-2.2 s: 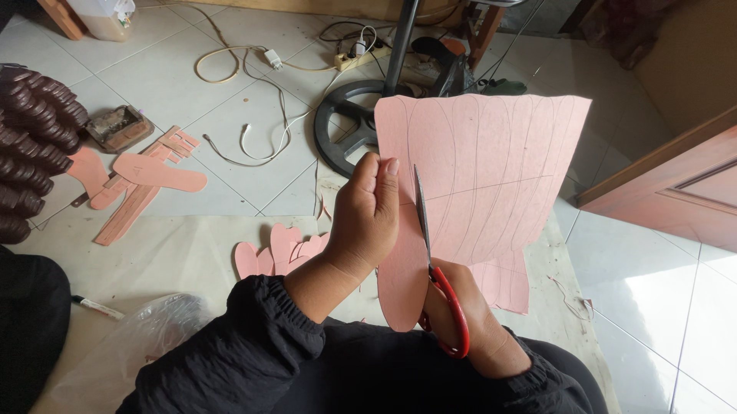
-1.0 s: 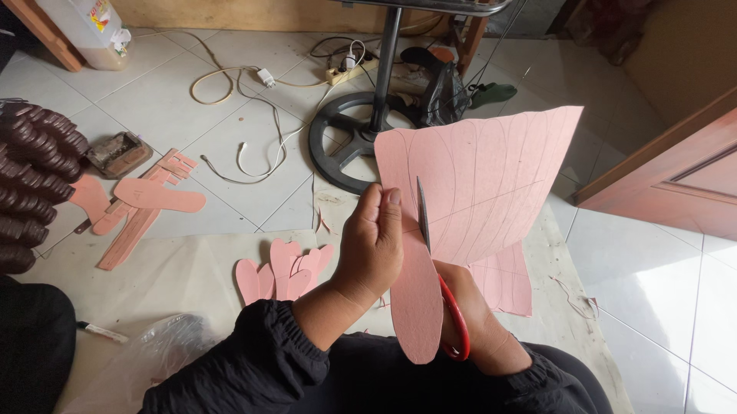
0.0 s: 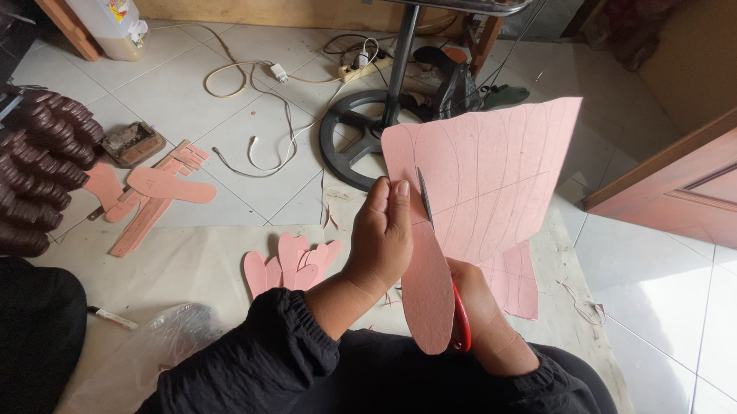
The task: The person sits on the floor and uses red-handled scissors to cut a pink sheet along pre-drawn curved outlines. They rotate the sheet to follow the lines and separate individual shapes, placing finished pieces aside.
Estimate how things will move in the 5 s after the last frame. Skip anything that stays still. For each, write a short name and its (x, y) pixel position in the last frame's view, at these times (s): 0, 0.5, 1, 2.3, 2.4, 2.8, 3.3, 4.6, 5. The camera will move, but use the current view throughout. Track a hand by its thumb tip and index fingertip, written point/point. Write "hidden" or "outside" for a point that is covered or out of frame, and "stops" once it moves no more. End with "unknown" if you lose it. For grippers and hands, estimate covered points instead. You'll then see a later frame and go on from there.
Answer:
red-handled scissors: (447, 271) (451, 264) (446, 253) (439, 264) stops
pink sheet with drawn outlines: (474, 195) (493, 210) (479, 208) (473, 214) (469, 214) (467, 216) (471, 216) (457, 224) (457, 222)
left hand: (406, 184)/(411, 203) (424, 205)/(427, 221) (419, 202)/(421, 221) (401, 179)/(391, 155) (399, 181)/(388, 156) (395, 178)/(385, 161) (402, 183)/(393, 167) (406, 196)/(402, 169) (402, 194)/(399, 166)

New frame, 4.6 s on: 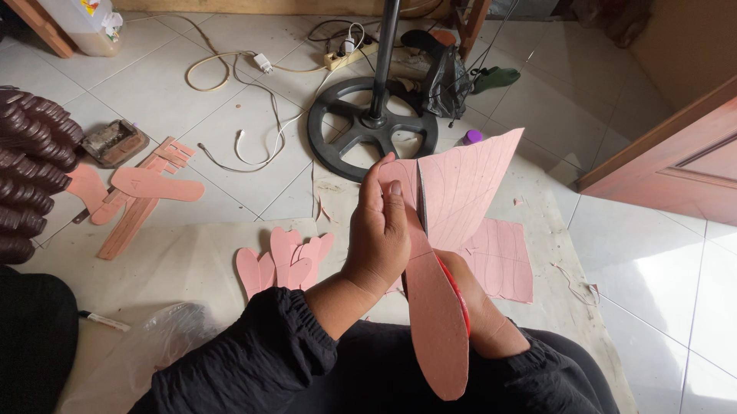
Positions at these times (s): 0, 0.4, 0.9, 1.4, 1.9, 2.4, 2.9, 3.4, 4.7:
red-handled scissors: (433, 250) (431, 249) (423, 243) (423, 239) (422, 232) (383, 237) (384, 250) (414, 255) (417, 248)
pink sheet with drawn outlines: (449, 213) (449, 211) (441, 211) (437, 206) (438, 201) (410, 196) (437, 204) (445, 205) (447, 210)
left hand: (395, 186)/(391, 158) (392, 184)/(388, 155) (389, 183)/(387, 156) (388, 181)/(390, 158) (385, 175)/(387, 176) (360, 181)/(374, 190) (349, 180)/(351, 177) (382, 181)/(397, 196) (385, 197)/(406, 208)
right hand: (408, 281)/(410, 284) (409, 277)/(410, 279) (410, 271)/(407, 279) (409, 273)/(409, 279) (406, 271)/(408, 274) (374, 261)/(373, 263) (376, 264)/(385, 266) (393, 275)/(394, 269) (396, 273)/(395, 273)

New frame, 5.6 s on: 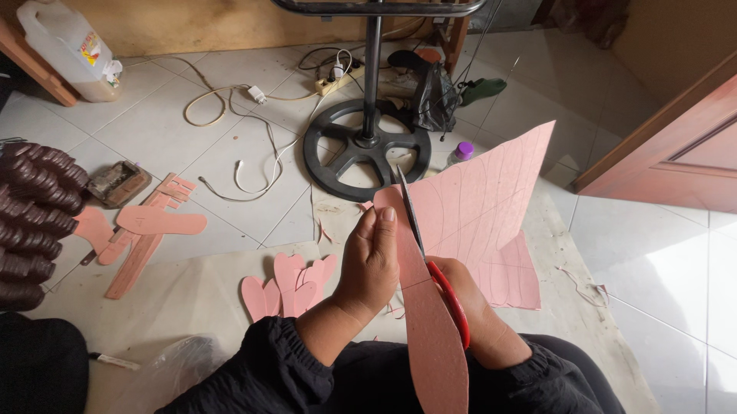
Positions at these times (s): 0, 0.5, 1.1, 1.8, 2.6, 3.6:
red-handled scissors: (426, 260) (440, 253) (440, 251) (425, 258) (428, 260) (434, 259)
pink sheet with drawn outlines: (461, 219) (476, 223) (476, 217) (440, 223) (442, 227) (464, 227)
left hand: (389, 211)/(401, 232) (411, 218)/(419, 241) (410, 216)/(419, 236) (392, 201)/(405, 212) (399, 215)/(420, 228) (409, 218)/(424, 224)
right hand: (410, 281)/(413, 290) (428, 269)/(431, 282) (435, 268)/(430, 280) (418, 283)/(413, 290) (431, 287)/(407, 283) (435, 283)/(429, 297)

